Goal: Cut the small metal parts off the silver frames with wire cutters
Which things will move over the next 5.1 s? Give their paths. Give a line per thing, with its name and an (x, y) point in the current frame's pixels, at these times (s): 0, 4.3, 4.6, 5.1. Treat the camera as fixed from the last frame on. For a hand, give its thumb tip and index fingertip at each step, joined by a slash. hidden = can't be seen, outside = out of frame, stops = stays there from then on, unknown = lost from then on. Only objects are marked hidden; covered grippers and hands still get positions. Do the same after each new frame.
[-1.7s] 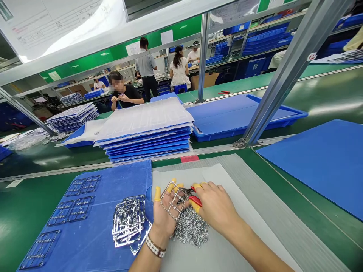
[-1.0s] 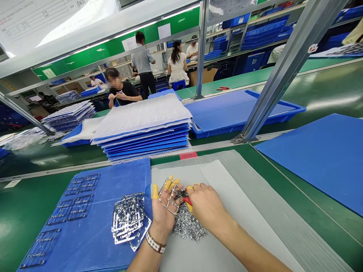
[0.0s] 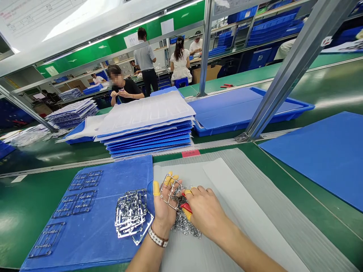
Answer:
red-handled wire cutters: (185, 204) hidden (195, 200) (189, 198)
silver frame with small parts: (84, 202) (131, 193) (179, 192) (178, 194)
left hand: (157, 180)/(171, 175) (117, 182)/(137, 166) (166, 177)/(179, 170) (173, 180)/(179, 171)

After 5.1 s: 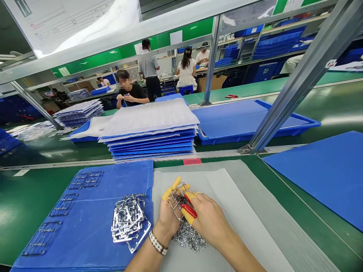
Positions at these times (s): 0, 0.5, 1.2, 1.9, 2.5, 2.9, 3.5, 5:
red-handled wire cutters: (188, 207) (189, 207) (186, 208) (191, 200) (195, 206) (192, 206) (186, 214) (181, 225)
left hand: (173, 187)/(180, 178) (175, 190)/(179, 180) (173, 189)/(180, 182) (170, 187)/(181, 184) (166, 185)/(179, 180) (165, 185)/(177, 180) (162, 185)/(174, 179) (161, 182)/(176, 176)
right hand: (189, 207)/(185, 199) (191, 207)/(186, 199) (192, 209)/(188, 202) (195, 200)/(193, 196) (199, 207)/(197, 202) (199, 208)/(196, 204) (190, 215)/(186, 206) (181, 222)/(173, 209)

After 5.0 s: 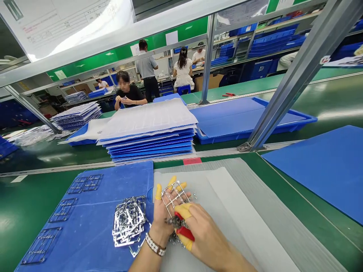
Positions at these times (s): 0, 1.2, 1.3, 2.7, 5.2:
red-handled wire cutters: (183, 227) (187, 208) (193, 203) (194, 207) (199, 209)
silver frame with small parts: (175, 199) (177, 203) (177, 202) (175, 201) (122, 213)
left hand: (162, 184)/(176, 177) (168, 188)/(180, 185) (168, 187)/(181, 187) (163, 186)/(178, 182) (100, 189)/(103, 172)
right hand: (183, 223)/(174, 210) (195, 207)/(189, 204) (195, 203)/(194, 201) (196, 207)/(196, 205) (196, 214)/(190, 198)

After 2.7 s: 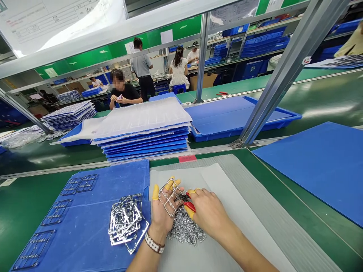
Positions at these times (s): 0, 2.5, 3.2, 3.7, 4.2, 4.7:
red-handled wire cutters: (189, 202) (194, 204) (199, 208) (182, 204) stops
silver frame with small parts: (171, 198) (118, 212) stops
silver frame with small parts: (87, 183) hidden (157, 194) (172, 197) stops
left hand: (159, 183)/(174, 179) (96, 189)/(99, 173) (139, 181)/(154, 170) (160, 183)/(172, 177) stops
right hand: (191, 202)/(191, 200) (191, 209)/(185, 194) (194, 208)/(189, 194) (183, 204)/(179, 193) (181, 204)/(179, 194) (186, 203)/(181, 194)

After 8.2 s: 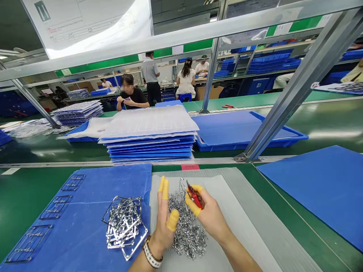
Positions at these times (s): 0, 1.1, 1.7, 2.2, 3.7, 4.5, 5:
red-handled wire cutters: (195, 196) (179, 208) (180, 208) (187, 203) (183, 201) (186, 208) (185, 208)
silver frame with small parts: (183, 189) (170, 204) (171, 205) (173, 207) (172, 206) (170, 203) (171, 203)
left hand: (176, 205)/(167, 183) (162, 190)/(171, 183) (164, 191)/(174, 186) (165, 190)/(177, 186) (165, 192)/(173, 186) (158, 188)/(173, 185) (159, 190)/(172, 186)
right hand: (185, 198)/(186, 190) (177, 210)/(179, 206) (182, 208)/(182, 204) (187, 202)/(188, 198) (184, 202)/(186, 199) (187, 208)/(189, 206) (189, 209)/(188, 206)

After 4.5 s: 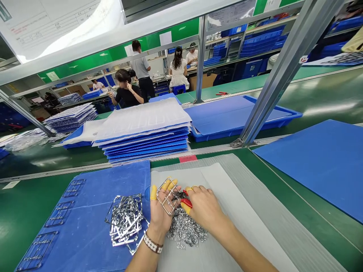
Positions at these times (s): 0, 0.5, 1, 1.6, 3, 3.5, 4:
red-handled wire cutters: (185, 199) (184, 200) (183, 206) (179, 208) hidden hidden hidden
silver frame with small parts: (74, 187) (74, 187) (74, 187) (74, 187) hidden hidden (141, 194)
left hand: (156, 184)/(170, 179) (157, 185)/(170, 180) (153, 184)/(167, 178) (155, 185)/(167, 178) (92, 185)/(89, 179) (84, 177)/(80, 175) (128, 185)/(140, 173)
right hand: (186, 199)/(189, 197) (188, 200)/(187, 197) (185, 205)/(185, 200) (183, 208)/(181, 203) unknown

